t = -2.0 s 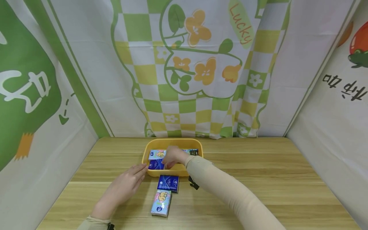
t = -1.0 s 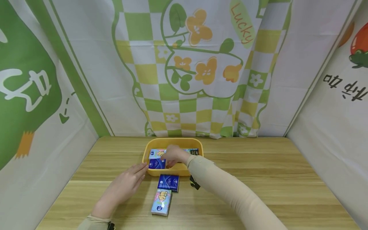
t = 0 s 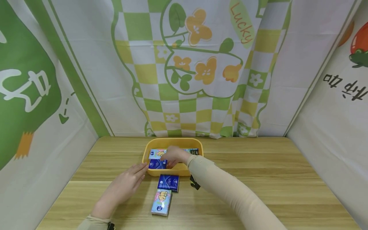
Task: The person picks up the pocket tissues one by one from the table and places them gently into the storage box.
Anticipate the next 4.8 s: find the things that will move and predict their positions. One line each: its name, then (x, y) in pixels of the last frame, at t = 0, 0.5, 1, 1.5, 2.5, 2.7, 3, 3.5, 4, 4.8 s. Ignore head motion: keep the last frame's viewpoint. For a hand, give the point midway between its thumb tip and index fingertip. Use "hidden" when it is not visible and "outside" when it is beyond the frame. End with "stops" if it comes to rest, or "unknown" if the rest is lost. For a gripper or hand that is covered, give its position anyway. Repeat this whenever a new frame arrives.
right hand: (159, 159) (159, 159) (159, 159) (159, 158) (163, 156) (163, 160) (164, 163) (166, 170) (169, 174) (169, 178)

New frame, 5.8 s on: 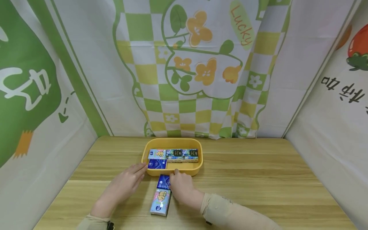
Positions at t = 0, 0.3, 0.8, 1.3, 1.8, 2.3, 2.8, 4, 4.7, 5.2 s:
dark blue pocket tissue pack: (167, 183) (167, 183) (168, 185) (169, 186) (170, 188) (171, 189) (171, 189) (169, 182) (172, 175) (172, 168)
right hand: (168, 181) (168, 181) (169, 184) (170, 185) (171, 187) (171, 186) (171, 186) (169, 177) (170, 169) (170, 162)

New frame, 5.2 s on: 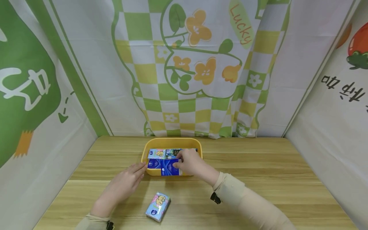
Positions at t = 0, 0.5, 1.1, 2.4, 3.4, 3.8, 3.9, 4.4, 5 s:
dark blue pocket tissue pack: (171, 167) (172, 162) (174, 160) (175, 161) stops

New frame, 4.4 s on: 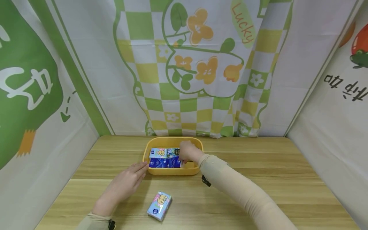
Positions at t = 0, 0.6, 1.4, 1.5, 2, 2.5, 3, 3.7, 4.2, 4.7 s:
right hand: (176, 158) (177, 157) (177, 156) (176, 156) (173, 154) (172, 151) (173, 153) (173, 154) (174, 154) (175, 157)

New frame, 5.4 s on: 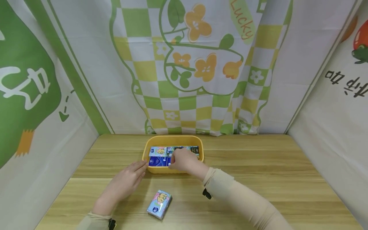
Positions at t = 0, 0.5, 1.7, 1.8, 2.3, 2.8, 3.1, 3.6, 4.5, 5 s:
light blue cartoon pocket tissue pack: (159, 204) (159, 204) (159, 204) (159, 204) (159, 205) (160, 205) (160, 205) (162, 203) (167, 192) (171, 185)
right hand: (167, 166) (161, 174) (157, 193) (156, 193) (155, 195) (157, 195) (157, 196) (160, 195) (163, 183) (168, 176)

